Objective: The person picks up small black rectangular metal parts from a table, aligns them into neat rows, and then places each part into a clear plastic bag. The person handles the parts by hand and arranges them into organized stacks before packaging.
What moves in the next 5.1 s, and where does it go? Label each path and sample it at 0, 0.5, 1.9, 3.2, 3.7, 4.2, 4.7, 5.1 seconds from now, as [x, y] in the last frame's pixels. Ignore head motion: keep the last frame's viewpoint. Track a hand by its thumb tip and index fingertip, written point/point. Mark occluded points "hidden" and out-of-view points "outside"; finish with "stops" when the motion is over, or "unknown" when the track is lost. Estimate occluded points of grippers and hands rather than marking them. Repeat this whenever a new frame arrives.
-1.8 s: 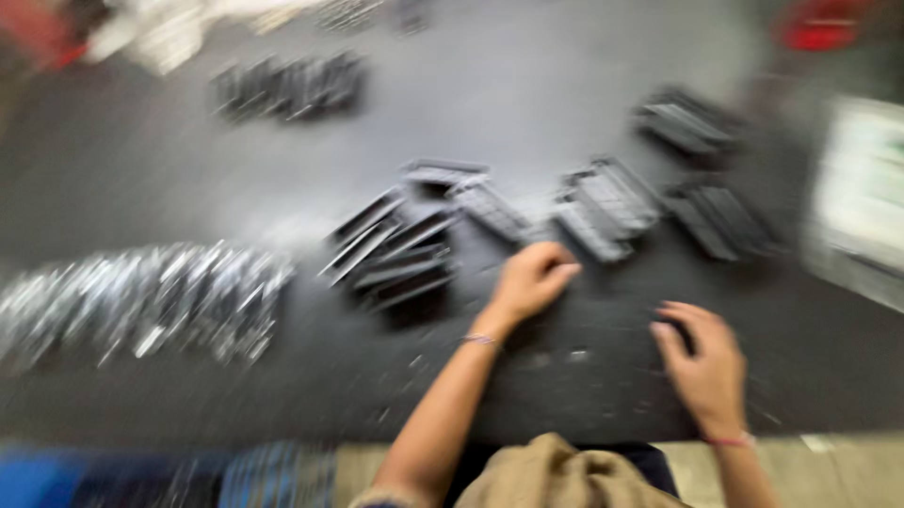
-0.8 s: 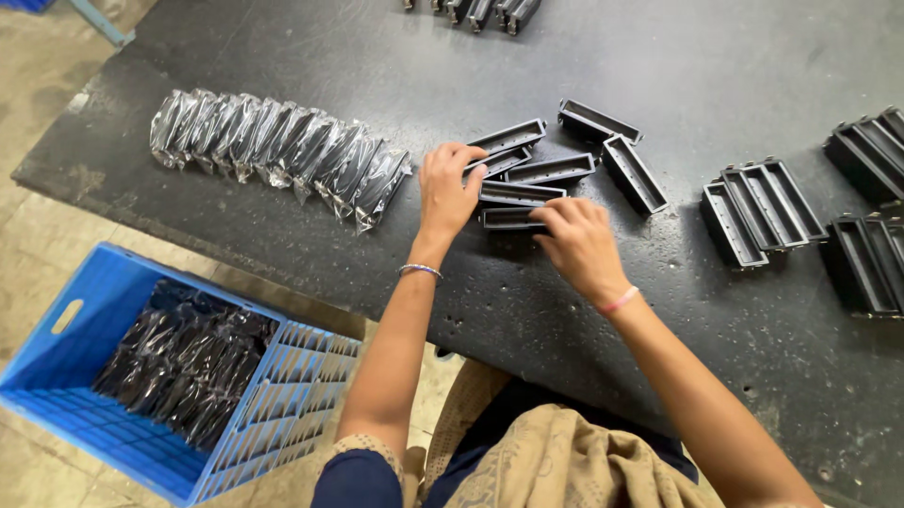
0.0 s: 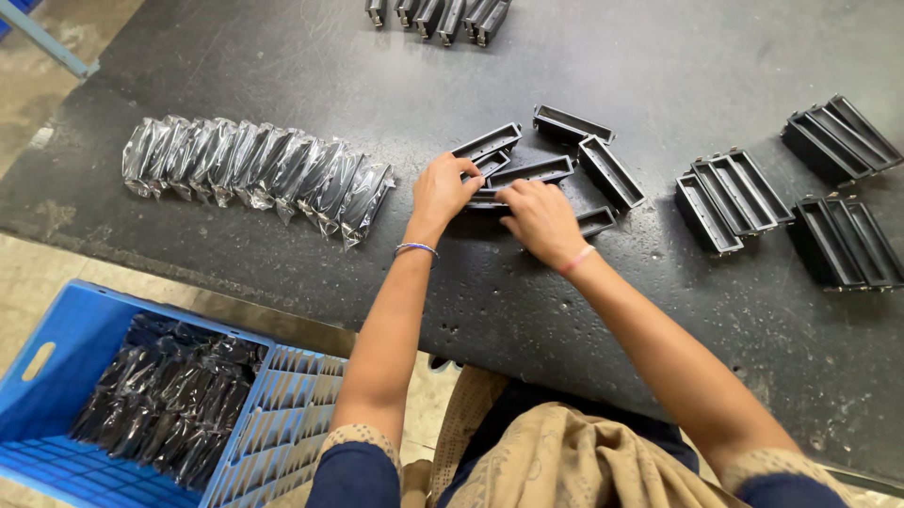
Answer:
black rectangular metal part: [475, 171] [486, 167] [488, 178] [441, 209] [427, 212] [431, 209] stops
black rectangular metal part: [531, 174] [531, 174] [509, 197] [457, 216] [445, 216] [448, 212] stops
black rectangular metal part: [501, 202] [544, 214] [525, 212] [508, 214] [473, 220] stops
black rectangular metal part: [579, 230] [579, 230] [579, 230] [499, 236] [471, 234] [495, 220] [489, 224] [488, 225]
left hand: [480, 182]/[474, 179] [486, 179]/[481, 175] [504, 209]/[493, 174] [449, 218]/[444, 204] [439, 219]/[433, 206] [443, 215]/[437, 202] stops
right hand: [503, 221]/[499, 201] [568, 210]/[549, 210] [551, 212]/[546, 207] [522, 220]/[511, 223] [496, 211]/[492, 198] [512, 212]/[517, 187] [498, 212]/[507, 194] [503, 207]/[508, 200]

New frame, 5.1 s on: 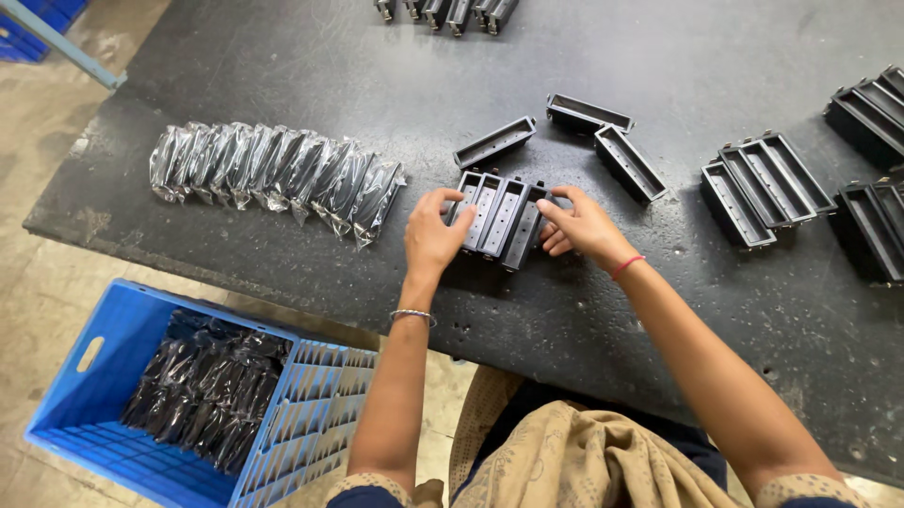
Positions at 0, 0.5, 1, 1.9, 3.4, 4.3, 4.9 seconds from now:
black rectangular metal part: [494, 144] [498, 134] [428, 181] [449, 195] [460, 191] stops
black rectangular metal part: [589, 114] [589, 114] [589, 114] [589, 114] [615, 100] [595, 243] [601, 245]
left hand: [473, 210]/[459, 199] [501, 141]/[500, 121] [435, 190]/[415, 180] [440, 186]/[430, 173] [425, 209]/[430, 200] [423, 215]/[427, 205] [437, 201]/[435, 188]
right hand: [542, 204]/[548, 195] [637, 250]/[632, 230] [637, 258]/[628, 245] [649, 241]/[638, 232] [630, 111]/[642, 79] [584, 262]/[615, 223] [685, 295]/[670, 279]

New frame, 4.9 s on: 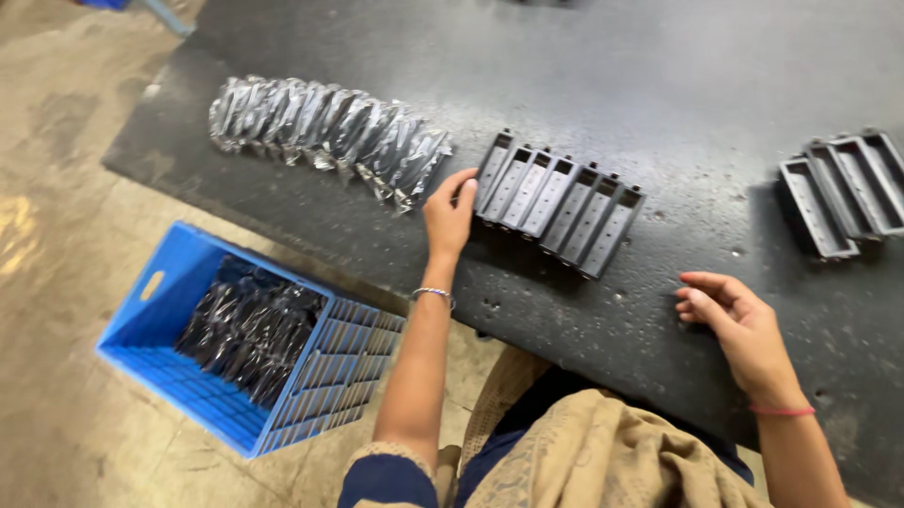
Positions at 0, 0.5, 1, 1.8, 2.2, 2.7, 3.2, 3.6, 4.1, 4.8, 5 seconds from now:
black rectangular metal part: [818, 209] [818, 209] [804, 222] [683, 286] [695, 292] [703, 294] [705, 297] [706, 292] [749, 348] [697, 318] [672, 297]
left hand: [469, 182]/[469, 170] [484, 218]/[477, 200] [676, 308]/[674, 276] [683, 306]/[692, 293] [690, 313]/[691, 296] [690, 304]/[701, 296] [695, 306]/[703, 295] [701, 306]/[696, 283] [694, 336]/[732, 317] [683, 322]/[686, 288] [653, 304]/[642, 259]
right hand: [693, 295]/[683, 279] [788, 290]/[792, 277] [790, 263]/[809, 256] [732, 338]/[747, 326] [742, 349]/[753, 338] [741, 353]/[753, 341] [743, 354]/[756, 342] [736, 353]/[757, 336] [749, 370]/[774, 343] [719, 327]/[707, 309] [676, 304]/[672, 298]

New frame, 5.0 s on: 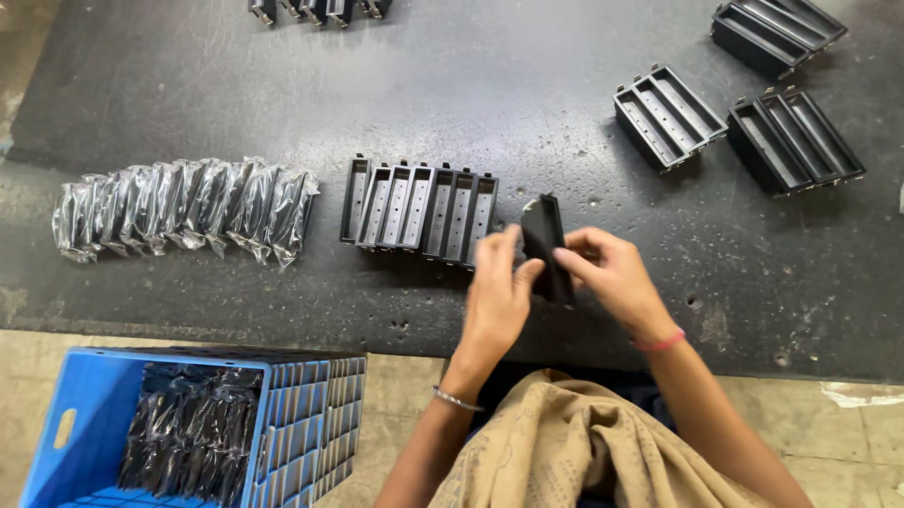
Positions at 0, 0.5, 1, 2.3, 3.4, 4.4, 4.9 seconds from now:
black rectangular metal part: [547, 250] [503, 218] stops
black rectangular metal part: [650, 127] [650, 127] [604, 174] [547, 256] [551, 238] [525, 220] [525, 220]
black rectangular metal part: [671, 116] [671, 116] [671, 116] [671, 116] [671, 116] [662, 121] [507, 242]
left hand: [538, 262]/[516, 225] [486, 267]/[463, 227] [551, 266]/[533, 229] [556, 274]/[542, 241] [539, 263]/[508, 222] [526, 272]/[516, 243] [497, 249]/[501, 234]
right hand: [560, 254]/[557, 249] [549, 212]/[553, 207] [636, 182]/[643, 183] [602, 271]/[613, 236] [557, 247]/[563, 245] [663, 144]/[688, 123] [558, 271]/[564, 232]

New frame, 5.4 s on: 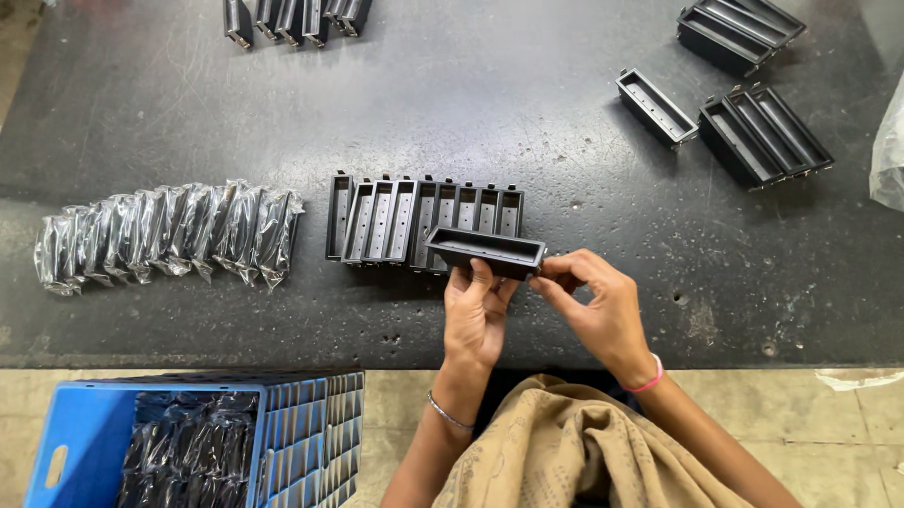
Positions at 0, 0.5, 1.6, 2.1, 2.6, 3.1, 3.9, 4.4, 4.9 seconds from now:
black rectangular metal part: [484, 254] [535, 262] [567, 274] [534, 222] stops
black rectangular metal part: [657, 107] [657, 107] [657, 107] [657, 107] [654, 109] [504, 272] [492, 269] [494, 262] [501, 246]
left hand: [478, 260]/[485, 248] [525, 277]/[527, 245] [563, 279]/[546, 244] [504, 275]/[476, 235] [526, 291]/[510, 254] [499, 274]/[493, 253] [481, 273]/[480, 253] [481, 264]/[490, 247] [495, 248]/[495, 231]
right hand: [539, 284]/[545, 268] [579, 270]/[584, 235] [584, 282]/[576, 274] [557, 225]/[557, 226] [660, 128]/[672, 123] [545, 304]/[548, 276] [551, 301]/[551, 292] [553, 291]/[554, 276] [560, 282]/[575, 244]

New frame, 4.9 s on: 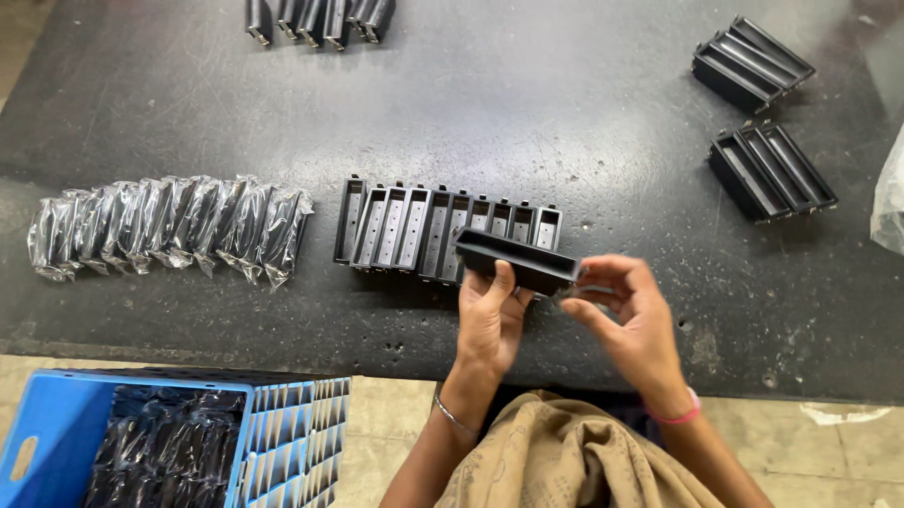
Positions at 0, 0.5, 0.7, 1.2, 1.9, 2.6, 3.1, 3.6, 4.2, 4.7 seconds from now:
black rectangular metal part: [517, 262] [605, 160] [601, 143] [472, 28] outside stops
black rectangular metal part: [336, 21] [336, 21] [336, 21] [336, 21] [336, 21] [336, 21] [340, 1] [336, 24] [350, 85] [382, 92]
black rectangular metal part: [362, 13] [362, 13] [362, 13] [362, 13] [362, 13] [362, 13] outside [353, 13] [368, 77] [400, 85]
black rectangular metal part: [380, 18] [380, 18] [380, 18] [380, 18] [380, 18] [380, 18] outside [376, 10] [391, 79] [424, 83]
left hand: [507, 264]/[507, 246] [374, 139]/[353, 117] [320, 162]/[309, 146] [369, 174]/[363, 156] [377, 169]/[369, 155] [372, 175]/[364, 160] [374, 173]/[366, 158] [372, 164]/[364, 152] stops
right hand: [571, 303]/[588, 266] [629, 198]/[632, 180] [617, 168]/[638, 148] [481, 45]/[503, 42] outside [400, 35]/[401, 5] [363, 37]/[347, 19] [369, 50]/[364, 49] [378, 83]/[369, 68] [374, 59]/[364, 55]

